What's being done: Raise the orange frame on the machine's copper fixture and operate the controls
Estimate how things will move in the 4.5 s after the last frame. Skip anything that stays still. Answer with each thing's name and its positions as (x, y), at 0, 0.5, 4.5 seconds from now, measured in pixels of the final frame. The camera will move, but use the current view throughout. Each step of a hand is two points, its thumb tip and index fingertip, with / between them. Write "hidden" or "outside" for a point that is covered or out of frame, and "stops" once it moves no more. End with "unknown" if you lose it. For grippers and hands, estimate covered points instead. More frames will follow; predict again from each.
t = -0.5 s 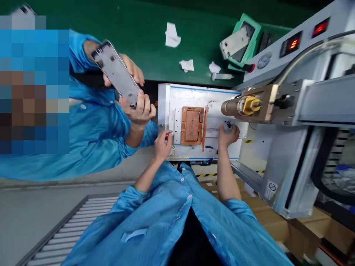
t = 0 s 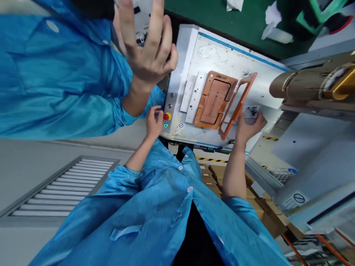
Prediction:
small clear container of black parts: (251, 114) (254, 111) (258, 91)
left hand: (162, 109)/(161, 108) (175, 93)/(170, 99) (154, 76)/(151, 80)
right hand: (242, 115)/(257, 112) (247, 111)/(254, 108) (246, 96)/(266, 90)

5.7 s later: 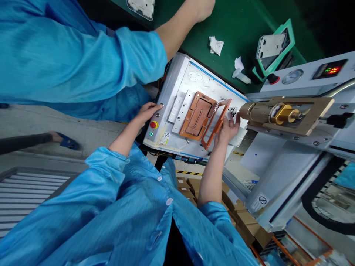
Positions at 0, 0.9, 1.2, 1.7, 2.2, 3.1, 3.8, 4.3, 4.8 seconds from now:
right hand: (223, 117)/(237, 114) (223, 118)/(238, 115) (225, 120)/(240, 116) (225, 120)/(241, 117) (227, 120)/(240, 116) (226, 119)/(236, 115) (228, 118)/(242, 115) (228, 119)/(244, 115) (228, 119)/(245, 116)

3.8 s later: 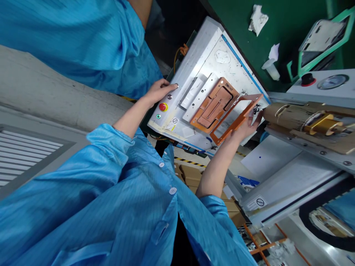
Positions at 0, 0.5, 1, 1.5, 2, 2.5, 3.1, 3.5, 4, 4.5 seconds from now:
small clear container of black parts: (256, 110) (257, 112) (256, 114) (252, 115) (255, 114) (254, 115) (254, 115) (256, 115) (257, 115) (253, 117)

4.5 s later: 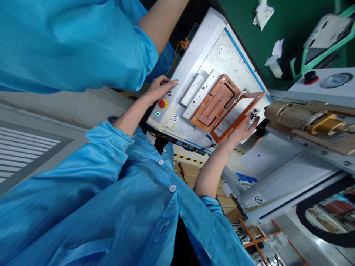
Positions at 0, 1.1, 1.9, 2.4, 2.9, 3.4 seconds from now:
small clear container of black parts: (254, 115) (262, 118) (261, 116) (262, 115) (262, 116) (241, 126)
right hand: (245, 118)/(258, 118) (253, 115)/(269, 116) (253, 115)/(267, 115) (256, 115)/(268, 111) (254, 116)/(267, 114) (231, 126)/(244, 127)

